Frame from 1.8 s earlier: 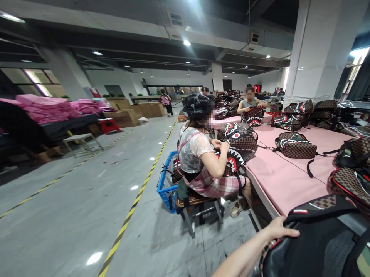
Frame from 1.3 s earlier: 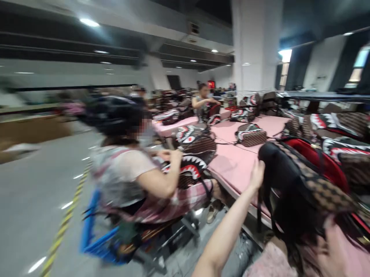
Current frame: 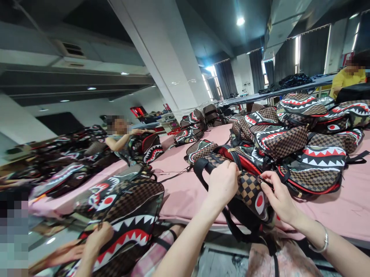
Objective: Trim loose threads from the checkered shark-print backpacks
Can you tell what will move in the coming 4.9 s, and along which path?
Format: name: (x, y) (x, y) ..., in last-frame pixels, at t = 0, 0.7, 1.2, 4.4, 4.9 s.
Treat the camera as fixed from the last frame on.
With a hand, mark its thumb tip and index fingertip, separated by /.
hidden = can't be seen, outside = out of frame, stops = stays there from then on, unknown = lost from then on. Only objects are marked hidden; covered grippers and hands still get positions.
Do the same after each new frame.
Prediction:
checkered shark-print backpack: (240, 191) (233, 191) (232, 199) hidden hidden
checkered shark-print backpack: (280, 142) (280, 142) (280, 142) (282, 133) hidden
left hand: (237, 171)/(236, 174) (197, 167)/(200, 168) (257, 221)/(252, 202) (279, 142)/(274, 144) unknown
right hand: (263, 185)/(261, 179) (244, 204)/(247, 186) (254, 163)/(253, 163) unknown

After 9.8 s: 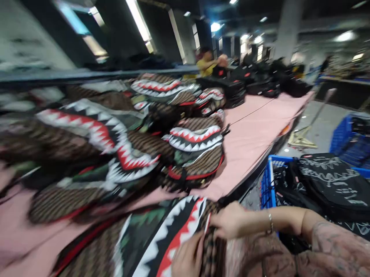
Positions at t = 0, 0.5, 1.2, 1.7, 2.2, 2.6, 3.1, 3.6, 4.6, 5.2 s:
checkered shark-print backpack: (147, 240) outside outside outside outside outside outside outside outside outside
red thread snips: hidden (214, 230) (228, 211) (215, 237) (212, 249) (201, 276) outside outside (220, 225) (223, 230)
left hand: (204, 239)/(207, 232) (203, 244)/(206, 237) outside/(199, 259) outside outside outside outside outside outside outside
right hand: (216, 238)/(217, 227) (213, 236)/(213, 226) (214, 214)/(211, 212) (213, 242)/(209, 242) (211, 248)/(209, 249) (202, 269)/(203, 268) outside/(200, 274) (203, 275)/(202, 272) (202, 219)/(206, 216) (205, 253)/(212, 242)

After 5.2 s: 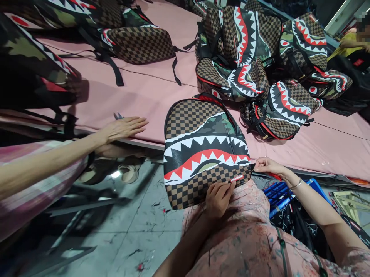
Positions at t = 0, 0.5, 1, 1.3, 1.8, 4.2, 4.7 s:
checkered shark-print backpack: (205, 152) (203, 153) (202, 153) (202, 153) (201, 152) (214, 159) (209, 158)
red thread snips: (272, 175) (270, 173) (270, 174) (267, 176) (259, 178) hidden (229, 175)
left hand: (229, 190)/(235, 184) (229, 187)/(235, 183) (227, 189)/(234, 183) (229, 189)/(235, 185) (228, 191)/(235, 186) (185, 233)/(191, 227) (164, 219)/(162, 204)
right hand: (254, 171)/(256, 171) (251, 173)/(252, 172) (250, 173)/(252, 172) (246, 175)/(248, 174) (239, 179)/(241, 177) (220, 194)/(219, 197) (226, 179)/(225, 173)

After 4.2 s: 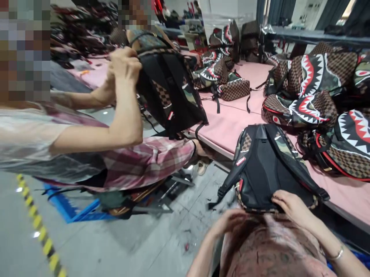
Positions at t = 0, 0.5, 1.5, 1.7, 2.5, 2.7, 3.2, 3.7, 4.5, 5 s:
checkered shark-print backpack: (272, 169) (269, 167) (281, 164) (281, 165) (283, 165) (282, 165) (281, 165) (279, 167) (274, 166) (274, 164)
red thread snips: hidden (284, 187) (271, 193) (272, 196) (295, 191) (292, 191) (285, 188) (269, 188) (256, 170) (252, 170)
left hand: (243, 219)/(246, 219) (233, 199)/(232, 189) (255, 187)/(253, 182) (256, 184)/(254, 185) (253, 180)/(252, 185) (252, 179)/(252, 183) (246, 178)/(246, 179) (257, 186)/(245, 173) (236, 178)/(240, 177) (238, 179)/(240, 178)
right hand: (274, 200)/(272, 204) (281, 189)/(280, 184) (255, 174)/(258, 181) (254, 174)/(257, 181) (267, 187)/(266, 187) (269, 185)/(268, 188) (264, 183)/(262, 185) (252, 171)/(254, 172) (253, 170)/(251, 169) (250, 172)/(248, 170)

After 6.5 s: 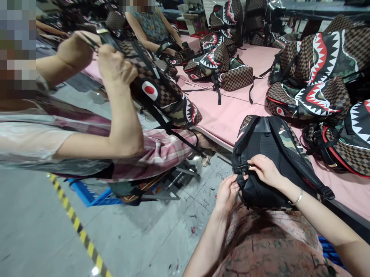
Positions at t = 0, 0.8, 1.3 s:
red thread snips: (253, 165) (251, 169) (263, 177)
left hand: (238, 176)/(241, 174) (240, 176)/(242, 175) (250, 186)/(246, 177)
right hand: (251, 166)/(249, 167) (250, 168)/(247, 169) (252, 155)/(249, 159)

